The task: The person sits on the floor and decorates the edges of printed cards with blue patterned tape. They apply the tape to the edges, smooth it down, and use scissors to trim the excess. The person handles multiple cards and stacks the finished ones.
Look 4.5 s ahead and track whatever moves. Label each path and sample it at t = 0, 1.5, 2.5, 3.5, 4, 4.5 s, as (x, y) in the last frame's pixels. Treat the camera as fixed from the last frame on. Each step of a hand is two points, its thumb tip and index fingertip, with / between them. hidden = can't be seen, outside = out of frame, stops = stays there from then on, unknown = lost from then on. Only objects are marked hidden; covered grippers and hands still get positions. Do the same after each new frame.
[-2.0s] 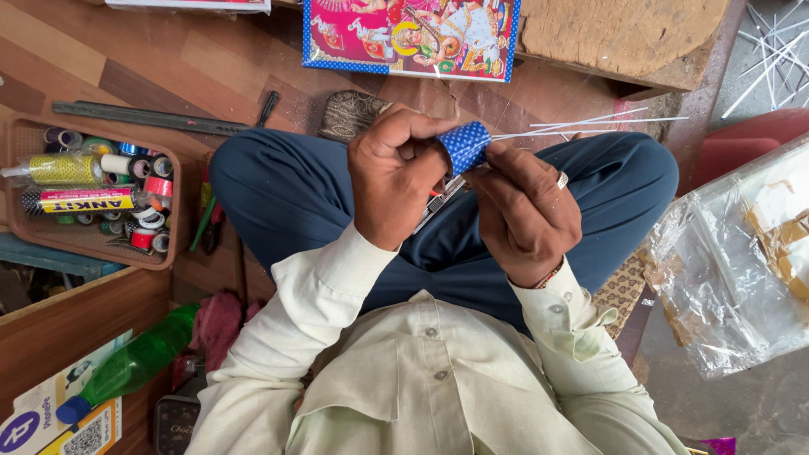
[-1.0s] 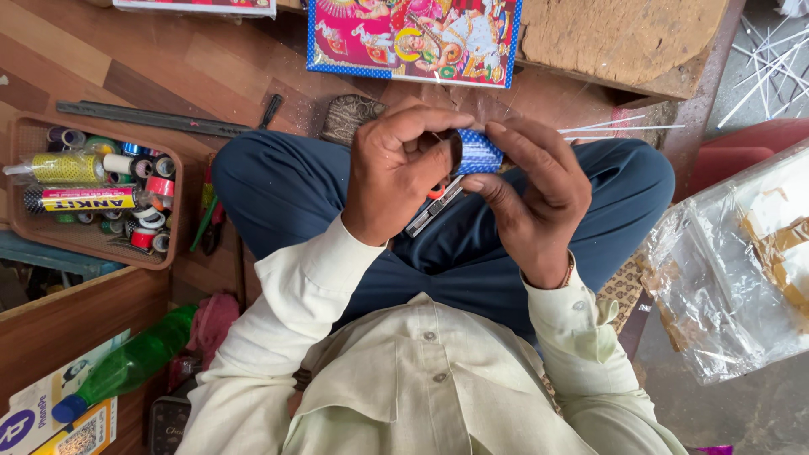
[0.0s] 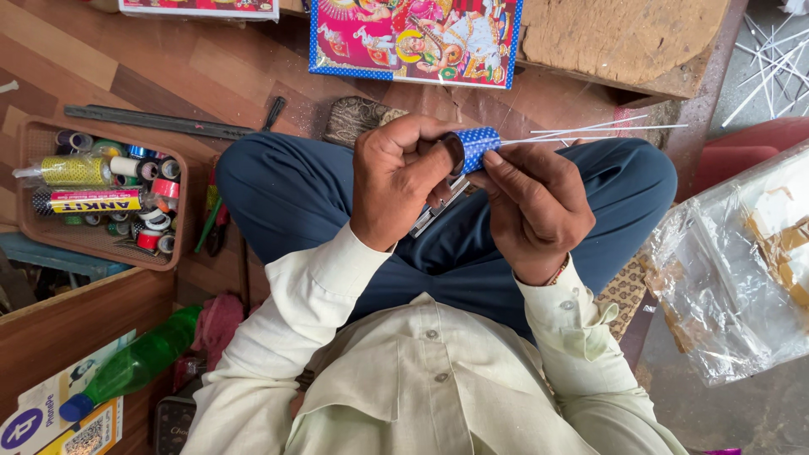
left hand: (458, 140)/(468, 136) (446, 143)/(454, 144) (449, 148)/(453, 158) (452, 153)/(456, 152) (450, 153)/(456, 154) (450, 152)/(455, 145)
right hand: (479, 168)/(493, 155) (488, 170)/(485, 173) (492, 171)/(491, 176) stops

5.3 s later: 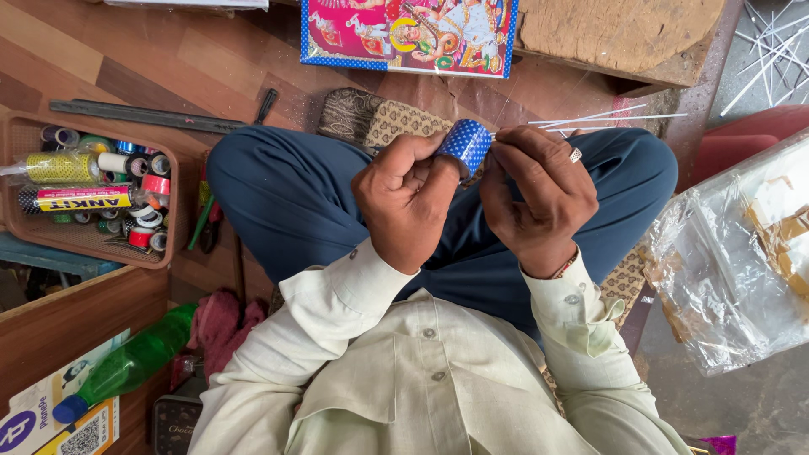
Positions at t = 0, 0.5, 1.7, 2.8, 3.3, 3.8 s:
blue polka-dot tape roll: (465, 147) (470, 141) (458, 142) (435, 152) (436, 153) (427, 141)
left hand: (449, 152)/(448, 144) (457, 143)/(454, 148) (444, 140)/(445, 147) (454, 172)/(429, 139) (448, 170)/(422, 159) (437, 166)/(428, 144)
right hand: (493, 154)/(499, 147) (491, 152)/(498, 146) (480, 153)/(491, 146) (463, 162)/(467, 160) (451, 167)/(463, 134) (445, 144)/(449, 144)

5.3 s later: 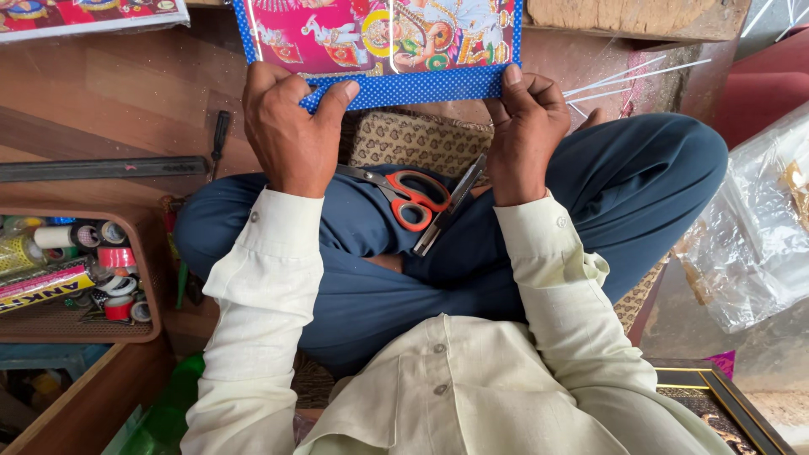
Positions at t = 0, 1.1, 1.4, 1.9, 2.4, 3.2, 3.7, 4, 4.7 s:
blue polka-dot tape roll: (311, 96) (325, 94) (325, 92) (326, 89) (335, 78) hidden hidden hidden (310, 54)
orange-handled scissors: (397, 191) (397, 191) (397, 191) (397, 191) (397, 191) (397, 191) (396, 186) (404, 210) (391, 213)
left hand: (354, 88)/(317, 102) (357, 83)/(321, 106) (356, 80)/(322, 103) (355, 76)/(321, 97) (355, 68)/(331, 78) (350, 63)/(323, 67) (350, 59)/(327, 59) (347, 60)/(327, 62) (338, 51)/(325, 54)
right hand: (520, 69)/(516, 81) (522, 67)/(528, 66) (519, 67)/(521, 64) (520, 68)/(521, 64) (507, 43)/(517, 39) (543, 38)/(555, 34) (412, 203)/(411, 176) (412, 228)/(404, 202) (406, 242)/(367, 224)

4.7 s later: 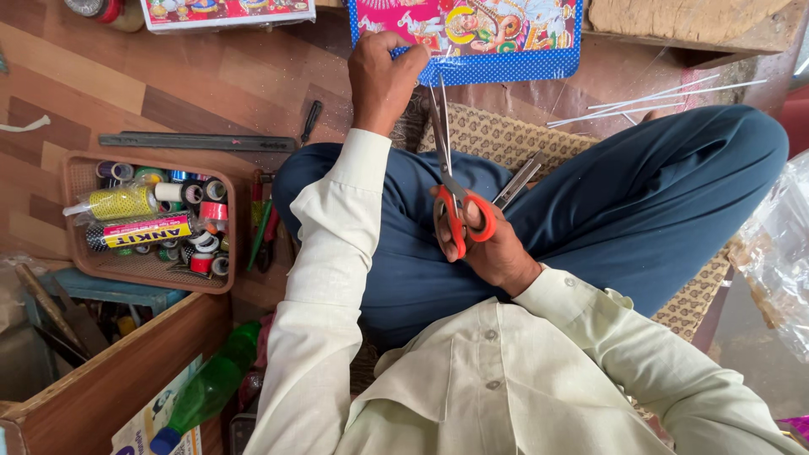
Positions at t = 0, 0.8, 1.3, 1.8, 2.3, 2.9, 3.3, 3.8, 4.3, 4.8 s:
orange-handled scissors: (453, 187) (448, 168) (444, 169) (444, 164) (441, 158) (440, 156) (437, 158) (436, 159) (437, 160) (431, 164)
right hand: (468, 203)/(431, 194) (467, 176)/(426, 171) (460, 179)/(425, 173) (465, 174)/(419, 172) (460, 171)/(420, 165) (462, 165)/(417, 166) (456, 168)/(414, 165) (455, 166)/(414, 165) (452, 168)/(409, 165) (441, 173)/(406, 170)

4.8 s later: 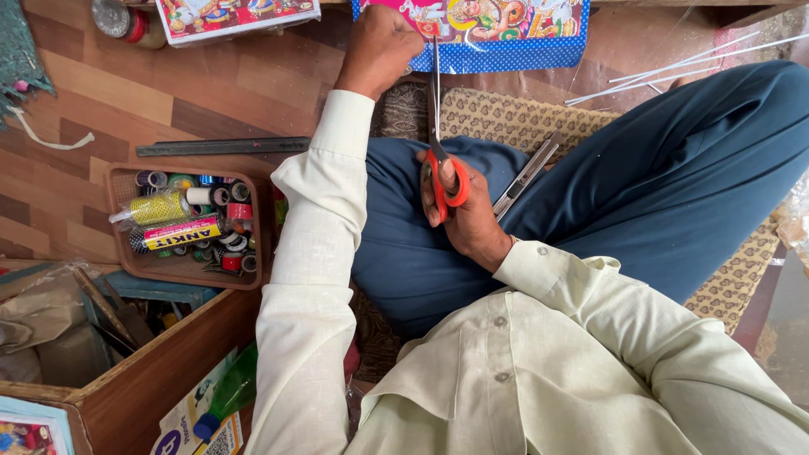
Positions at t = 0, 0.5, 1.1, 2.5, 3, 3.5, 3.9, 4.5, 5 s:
blue polka-dot tape roll: hidden hidden hidden (395, 58) (339, 53) (346, 67) (351, 80) (362, 103) (362, 103)
pink deity card with blue border: (473, 16) (473, 16) (473, 16) (473, 16) (473, 16) (475, 1) outside outside outside
orange-handled scissors: (439, 150) (438, 152) (436, 143) (426, 154) (477, 172) (486, 179) stops
left hand: (415, 39)/(410, 44) (414, 40)/(407, 46) (413, 40)/(405, 49) (400, 35)/(406, 31) (354, 68)/(317, 30) (359, 62)/(344, 38) (364, 26)/(369, 16) (499, 93)/(481, 94) outside
right hand: (451, 160)/(418, 160) (452, 157)/(417, 160) (447, 149)/(415, 152) (421, 164)/(404, 162) (496, 210)/(484, 184) (451, 94)/(426, 37) (421, 143)/(433, 96) (534, 78)/(545, 53) outside

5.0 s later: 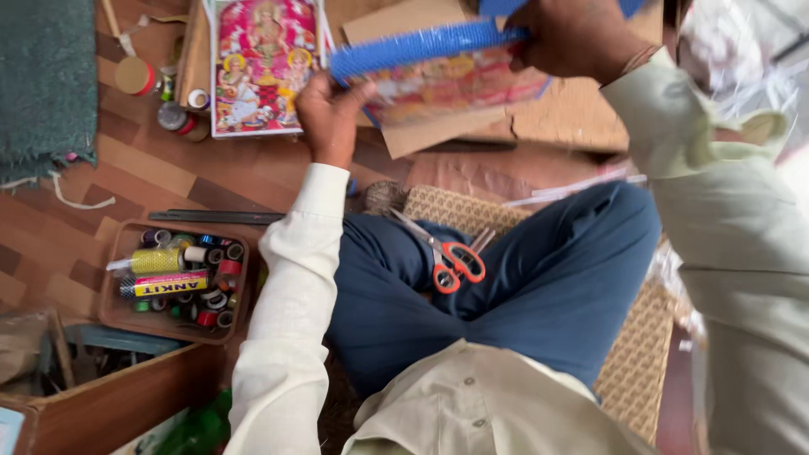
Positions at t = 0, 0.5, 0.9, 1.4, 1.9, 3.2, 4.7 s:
pink deity card with blue border: (449, 78) (447, 74) (450, 73) (449, 71) (462, 67) (456, 67) (422, 87)
left hand: (374, 79)/(359, 66) (368, 45)/(370, 56) (364, 41)/(365, 54) (368, 39)/(365, 42) (368, 41)/(365, 52) (371, 52)/(363, 44) (292, 22)/(305, 32)
right hand: (513, 67)/(520, 43) (482, 39)/(491, 26) (487, 24)/(496, 17) (485, 10)/(500, 1) (425, 62)/(407, 44) (547, 32)/outside (520, 82)/(511, 81)

